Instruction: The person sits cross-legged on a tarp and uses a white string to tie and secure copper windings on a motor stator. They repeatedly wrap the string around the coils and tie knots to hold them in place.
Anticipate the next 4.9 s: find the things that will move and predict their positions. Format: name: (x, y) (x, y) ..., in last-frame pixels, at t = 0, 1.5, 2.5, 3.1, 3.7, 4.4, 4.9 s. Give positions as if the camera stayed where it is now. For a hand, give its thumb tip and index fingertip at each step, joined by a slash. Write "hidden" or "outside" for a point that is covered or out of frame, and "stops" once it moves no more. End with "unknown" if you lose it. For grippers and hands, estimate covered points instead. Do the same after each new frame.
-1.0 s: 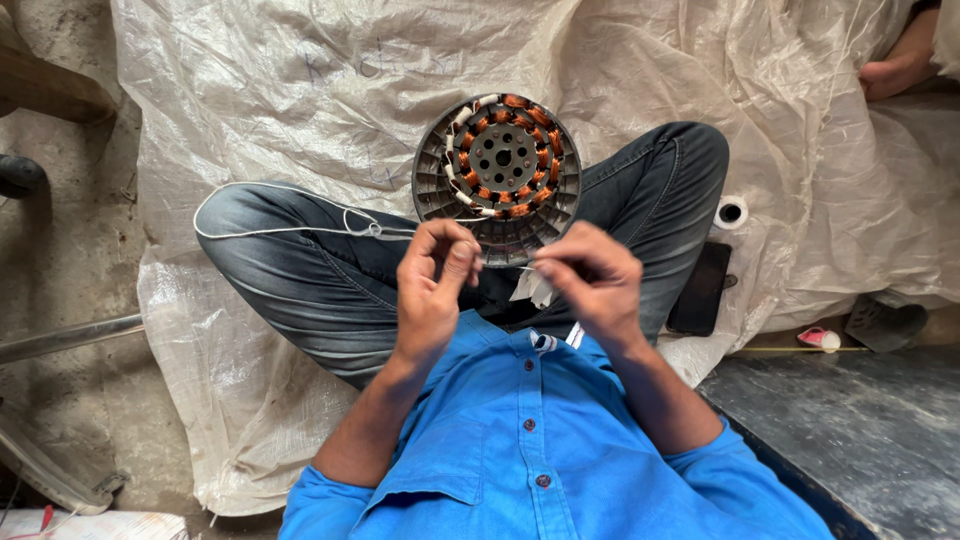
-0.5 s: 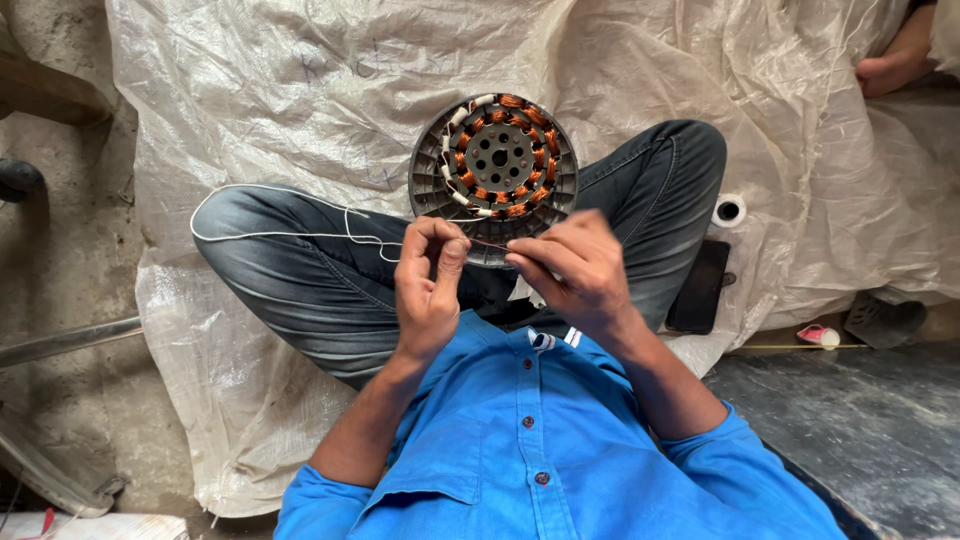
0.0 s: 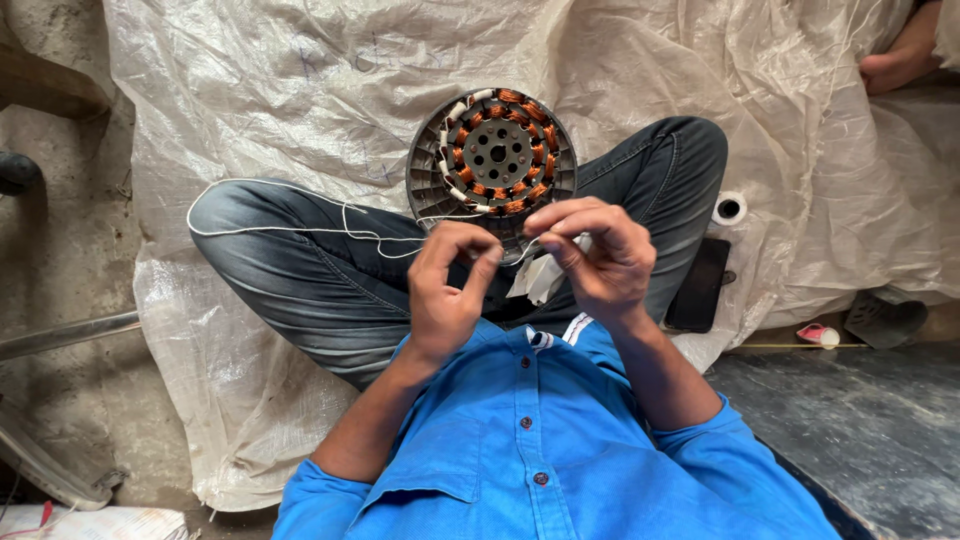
white string: (367, 237) (347, 231) (350, 232) (349, 232) (350, 231) (354, 234) (371, 238)
left hand: (495, 246)/(487, 239) (481, 228)/(464, 216) (480, 232)/(460, 211) (471, 230)/(464, 221) (474, 228)/(466, 219) (498, 238)/(496, 231) (508, 306)/(503, 298)
right hand: (544, 236)/(558, 225) (512, 188)/(522, 187) (518, 208)/(534, 209) (517, 200)/(532, 203) (509, 208)/(525, 209) (511, 196)/(515, 179) (520, 244)/(524, 229)

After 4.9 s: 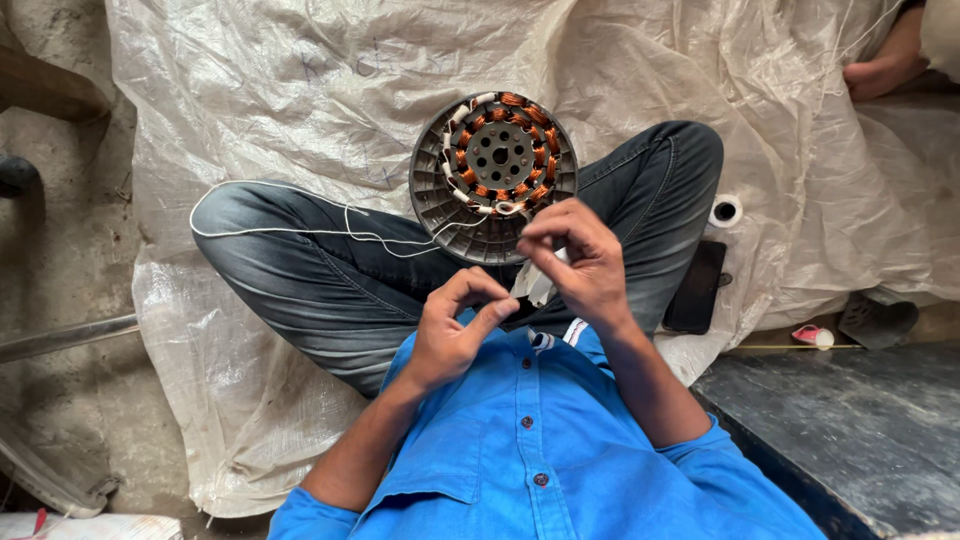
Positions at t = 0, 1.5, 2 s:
white string: (375, 239) (384, 244) (391, 255)
left hand: (510, 308)/(506, 300) (495, 298)/(499, 289) (527, 355)/(539, 337)
right hand: (523, 246)/(527, 231) (494, 320)/(491, 306) (504, 383)/(490, 374)

